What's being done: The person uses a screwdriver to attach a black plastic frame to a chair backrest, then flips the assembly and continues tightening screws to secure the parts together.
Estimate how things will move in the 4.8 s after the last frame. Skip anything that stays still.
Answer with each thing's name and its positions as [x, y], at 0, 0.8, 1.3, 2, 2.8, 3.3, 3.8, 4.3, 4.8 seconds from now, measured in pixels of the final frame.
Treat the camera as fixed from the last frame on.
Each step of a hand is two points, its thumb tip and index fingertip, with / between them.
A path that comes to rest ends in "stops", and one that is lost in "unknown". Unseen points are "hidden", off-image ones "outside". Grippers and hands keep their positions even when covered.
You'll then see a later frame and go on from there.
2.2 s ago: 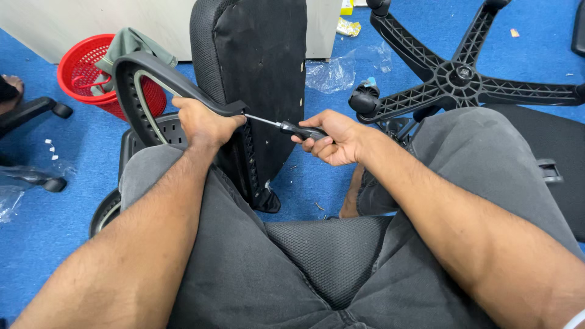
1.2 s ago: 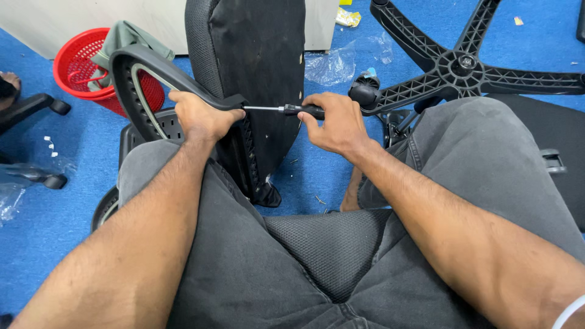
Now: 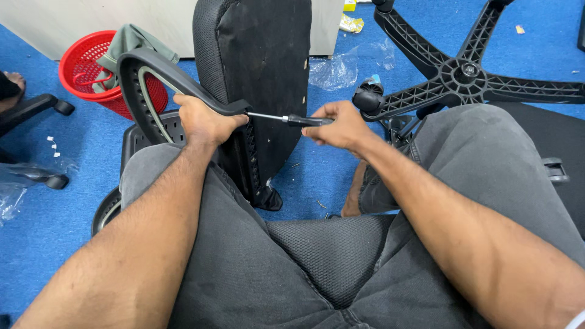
black-handled screwdriver: [292, 120] [289, 117] [290, 129] [292, 127] [287, 118] [286, 123] [308, 120] [288, 121] [286, 120]
right hand: [306, 132]/[310, 127] [306, 124]/[312, 119] [301, 128]/[307, 137] [305, 123]/[306, 134] [305, 129]/[311, 121] [297, 120]/[298, 136] [322, 116]/[325, 130] [301, 118]/[306, 131] [298, 119]/[301, 128]

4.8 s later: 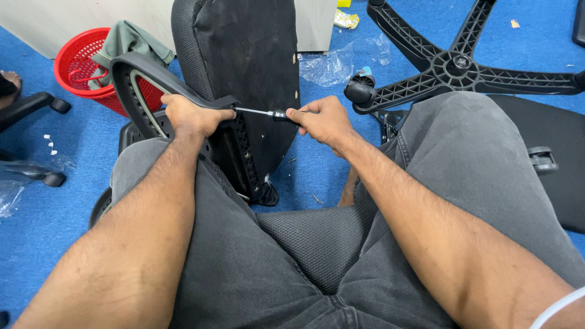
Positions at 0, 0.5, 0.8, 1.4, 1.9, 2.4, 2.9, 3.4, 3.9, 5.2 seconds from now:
black-handled screwdriver: [278, 114] [278, 115] [280, 113] [280, 125] [281, 118] [280, 118] [280, 109] [283, 113] [280, 131] [280, 122]
black plastic loop frame: [174, 87] [174, 87] [176, 87] [175, 81] [175, 84] [174, 87] [181, 88] stops
black padded chair backrest: [246, 73] [246, 74] [248, 75] [251, 69] [250, 71] [249, 71] [251, 77] [253, 78] [259, 81] [254, 79]
right hand: [290, 113]/[294, 123] [290, 113]/[294, 122] [290, 122]/[290, 107] [291, 121]/[290, 130] [286, 118]/[287, 126] [287, 117]/[291, 119] [293, 114]/[298, 112] [297, 117]/[302, 119] [285, 134]/[286, 145] [286, 121]/[289, 132]

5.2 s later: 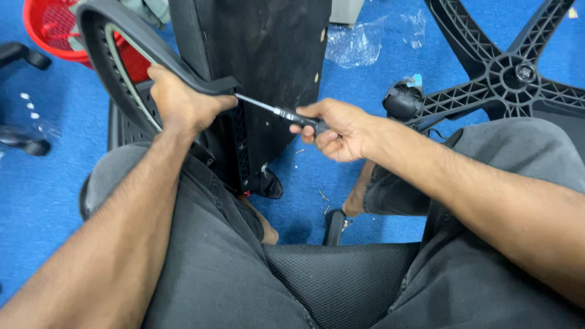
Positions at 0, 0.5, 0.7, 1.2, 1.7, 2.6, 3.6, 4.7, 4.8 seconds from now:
black-handled screwdriver: [286, 114] [281, 107] [284, 114] [278, 109] [283, 107] [282, 109] [291, 118] [296, 129] [296, 132]
black plastic loop frame: [169, 61] [165, 64] [167, 63] [164, 65] [165, 67] [166, 67] [150, 60] [141, 70] [140, 73]
black padded chair backrest: [259, 55] [256, 53] [257, 52] [252, 55] [254, 56] [254, 57] [249, 46] [229, 53] [230, 54]
left hand: [232, 97]/[167, 73] [230, 98]/[163, 77] [229, 100]/[163, 76] [229, 96]/[161, 75] [228, 101]/[161, 80] [230, 99]/[164, 78] [213, 62]/[161, 76] [239, 80]/[151, 14] [228, 89]/[150, 25]
right hand: [294, 115]/[297, 127] [292, 116]/[302, 115] [290, 116]/[294, 130] [288, 125]/[299, 122] [295, 105]/[301, 116] [289, 122]/[296, 122] [295, 103]/[298, 133] [282, 140]/[296, 158] [286, 140]/[300, 158]

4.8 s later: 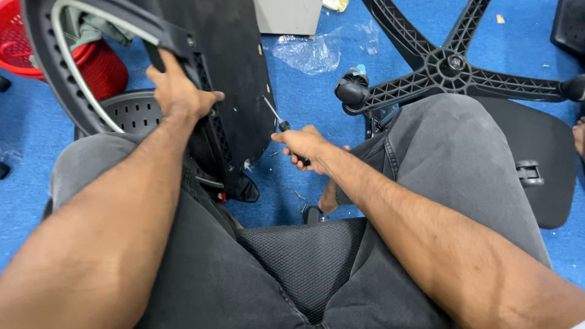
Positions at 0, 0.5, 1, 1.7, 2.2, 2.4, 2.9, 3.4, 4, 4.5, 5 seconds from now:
black-handled screwdriver: [284, 127] [301, 114] [269, 122] [264, 165] [242, 172] [238, 170] [234, 168] [239, 168] [246, 159] [225, 165] [203, 181]
black plastic loop frame: [146, 82] [133, 94] [155, 93] [175, 88] [157, 106] [156, 103] [158, 105] [158, 103] [158, 102] [158, 107] [139, 124]
black padded chair backrest: [224, 66] [209, 74] [230, 79] [229, 75] [230, 106] [230, 105] [234, 109] [232, 109] [234, 108] [232, 109] [216, 114]
left hand: [223, 95]/[157, 42] [201, 79]/[141, 15] [222, 73]/[192, 37] [249, 91]/[185, 79] [220, 127]/[173, 104] [218, 128]/[165, 101] [217, 132]/[171, 108] [213, 115]/[178, 101] [201, 105]/[178, 106] [210, 143]/[177, 120] [185, 161]/[167, 136]
right hand: [276, 135]/[289, 149] [290, 120]/[298, 134] [260, 126]/[275, 143] [225, 151]/[243, 187] [197, 177]/[217, 198] [193, 180]/[221, 196] [189, 186]/[220, 196] [200, 176]/[224, 191] [207, 178]/[231, 189] [191, 193]/[221, 193] [187, 202]/[201, 202]

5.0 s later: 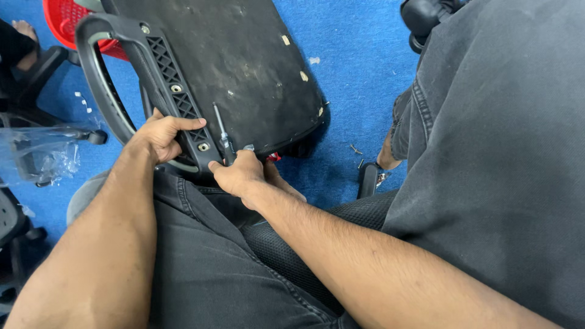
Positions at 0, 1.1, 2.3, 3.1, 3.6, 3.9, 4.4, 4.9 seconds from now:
black-handled screwdriver: [226, 143] [238, 146] [307, 108] [340, 93] [346, 91] [282, 84] [213, 137] [202, 144]
black plastic loop frame: [146, 91] [156, 125] [157, 131] [158, 139] [162, 139] [156, 144] [154, 156] [154, 156]
black padded chair backrest: [224, 64] [223, 79] [217, 84] [227, 95] [229, 97] [216, 96] [208, 100] [210, 99]
left hand: [202, 124]/[184, 98] [212, 140]/[194, 127] [210, 142]/[207, 139] [202, 141]/[200, 132] [206, 143]/[205, 138] [210, 147]/[214, 150] [206, 152]/[205, 150] [206, 151]/[195, 150]
right hand: [212, 166]/[229, 164] [209, 178]/[243, 167] [303, 120]/[314, 127] [331, 113]/[340, 114] [330, 109]/[337, 111] [257, 103]/[256, 98] [216, 171]/[215, 171] [210, 177]/[207, 176]

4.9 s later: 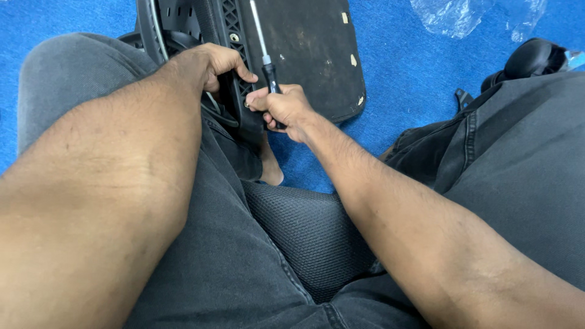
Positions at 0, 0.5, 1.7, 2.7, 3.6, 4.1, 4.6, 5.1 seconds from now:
black-handled screwdriver: [269, 69] [264, 72] [285, 79] [277, 82] [283, 72] [274, 65] [278, 65] [285, 74]
black plastic loop frame: [199, 44] [197, 40] [193, 46] [200, 48] [201, 44] [200, 37] [198, 26] [200, 36]
black padded chair backrest: [291, 38] [291, 37] [274, 30] [273, 31] [276, 31] [270, 24] [276, 13] [276, 18]
left hand: [254, 79]/[234, 71] [254, 79]/[238, 71] [251, 82]/[247, 89] [256, 79]/[249, 84] [256, 79]/[248, 80] stops
right hand: [252, 103]/[248, 100] [250, 104]/[261, 103] [300, 80]/[295, 62] [294, 88]/[278, 72] [293, 67]/[296, 44] [279, 54]/[289, 29] [292, 61]/[314, 37] [287, 34]/[338, 50]

